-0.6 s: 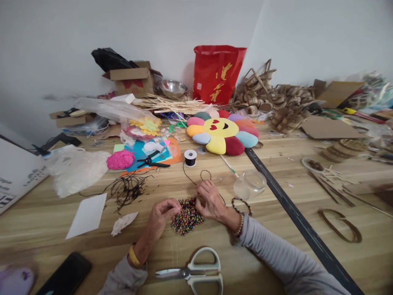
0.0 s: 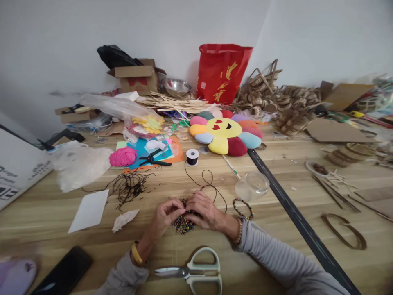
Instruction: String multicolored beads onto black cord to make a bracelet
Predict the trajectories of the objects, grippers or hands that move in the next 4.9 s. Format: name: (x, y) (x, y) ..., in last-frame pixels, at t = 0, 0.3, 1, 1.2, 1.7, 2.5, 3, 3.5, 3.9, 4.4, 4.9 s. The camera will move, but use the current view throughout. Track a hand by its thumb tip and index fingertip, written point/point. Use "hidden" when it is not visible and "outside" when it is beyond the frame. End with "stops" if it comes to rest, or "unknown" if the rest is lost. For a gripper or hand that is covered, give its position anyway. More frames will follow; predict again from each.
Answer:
bracelet cord with threaded beads: (189, 211) (187, 210) (192, 200) (192, 201) (191, 204) (188, 208) (187, 208) (187, 210) (187, 210) (191, 212) (190, 211)
left hand: (187, 210)/(181, 215) (186, 210)/(182, 214) (170, 209)/(172, 211) (169, 211)/(173, 213) (178, 208)/(176, 208) (183, 212)/(182, 209) (183, 212)/(183, 210) (185, 213)/(184, 212) (186, 213)/(181, 213) stops
right hand: (186, 218)/(186, 214) (188, 214)/(187, 214) (195, 200)/(194, 203) (195, 200)/(194, 203) (193, 204)/(191, 205) (190, 210)/(189, 211) (189, 211)/(188, 212) (188, 212)/(188, 212) (187, 213)/(186, 212) (190, 212)/(189, 211) (187, 218)/(188, 212)

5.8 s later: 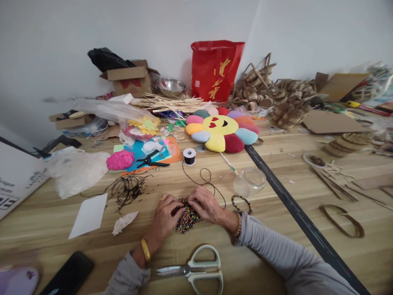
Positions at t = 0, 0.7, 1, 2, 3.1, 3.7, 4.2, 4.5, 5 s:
right hand: (190, 202)/(190, 205) (190, 204)/(189, 206) (189, 205)/(189, 206) (189, 205)/(188, 207) (186, 213)/(185, 210) (196, 202)/(193, 202) (186, 211)/(186, 211) (188, 207)/(187, 208) (191, 203)/(190, 206)

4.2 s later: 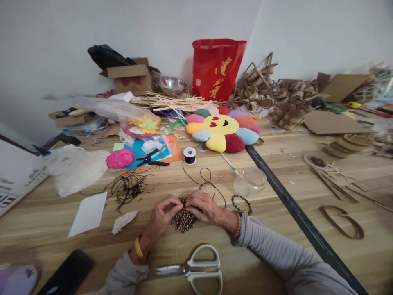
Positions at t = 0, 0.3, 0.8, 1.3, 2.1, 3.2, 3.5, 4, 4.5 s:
bracelet cord with threaded beads: (187, 206) (186, 204) (188, 201) (187, 203) (186, 204) (186, 208) (189, 207) (194, 200) (186, 206)
right hand: (186, 211)/(186, 211) (188, 206)/(187, 208) (191, 203)/(190, 205) (190, 205)/(189, 208) (189, 207)/(189, 209) (186, 210)/(186, 211) (186, 213)/(184, 212) (196, 203)/(193, 202) (187, 210)/(186, 209)

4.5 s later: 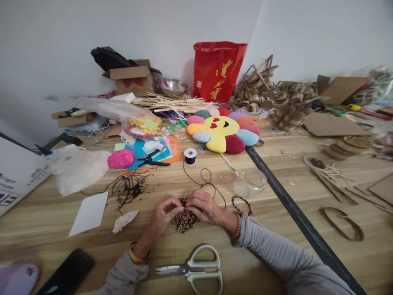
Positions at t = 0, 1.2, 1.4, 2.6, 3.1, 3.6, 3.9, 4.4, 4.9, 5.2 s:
left hand: (183, 207)/(180, 211) (187, 212)/(192, 212) (187, 212)/(191, 213) (186, 212)/(189, 216) (183, 207)/(185, 208) (181, 207)/(182, 206) stops
right hand: (187, 210)/(186, 210) (191, 201)/(191, 204) (191, 202)/(191, 204) (191, 202)/(191, 204) (191, 203)/(190, 206) (190, 207)/(190, 211) stops

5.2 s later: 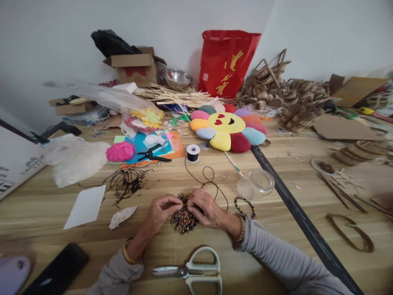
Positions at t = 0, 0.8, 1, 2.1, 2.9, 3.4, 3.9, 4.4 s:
bracelet cord with threaded beads: (187, 204) (187, 204) (187, 204) (185, 205) (196, 199) (199, 194) (198, 199) (196, 201)
left hand: (182, 207)/(182, 206) (184, 208)/(183, 207) (184, 209)/(183, 208) (183, 208)/(180, 210) (178, 207)/(175, 210) stops
right hand: (191, 208)/(190, 212) (190, 209)/(190, 212) (190, 209)/(190, 212) (181, 214)/(182, 206) unknown

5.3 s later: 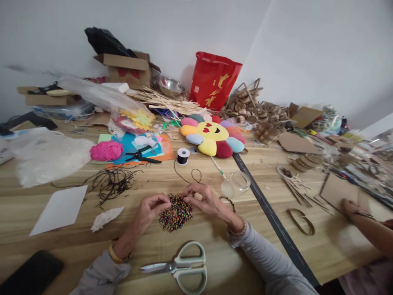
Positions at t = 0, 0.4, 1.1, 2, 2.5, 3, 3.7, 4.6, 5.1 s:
bracelet cord with threaded beads: (183, 197) (177, 203) (196, 195) (194, 193) (193, 192) (193, 192) (190, 199) (186, 204) (185, 204)
left hand: (171, 205)/(168, 206) (174, 207)/(171, 207) (173, 205)/(175, 204) (187, 206)/(184, 213) (185, 206)/(184, 212) (184, 206)/(184, 213) (181, 211)/(181, 212) (176, 206)/(179, 207) (177, 207)/(179, 208)
right hand: (186, 198)/(183, 197) (178, 208)/(176, 211) (204, 196)/(202, 194) (187, 213)/(188, 210) (187, 213)/(187, 211) (186, 208)/(187, 208) (190, 202)/(190, 207) (188, 205)/(187, 209) (186, 208)/(185, 211)

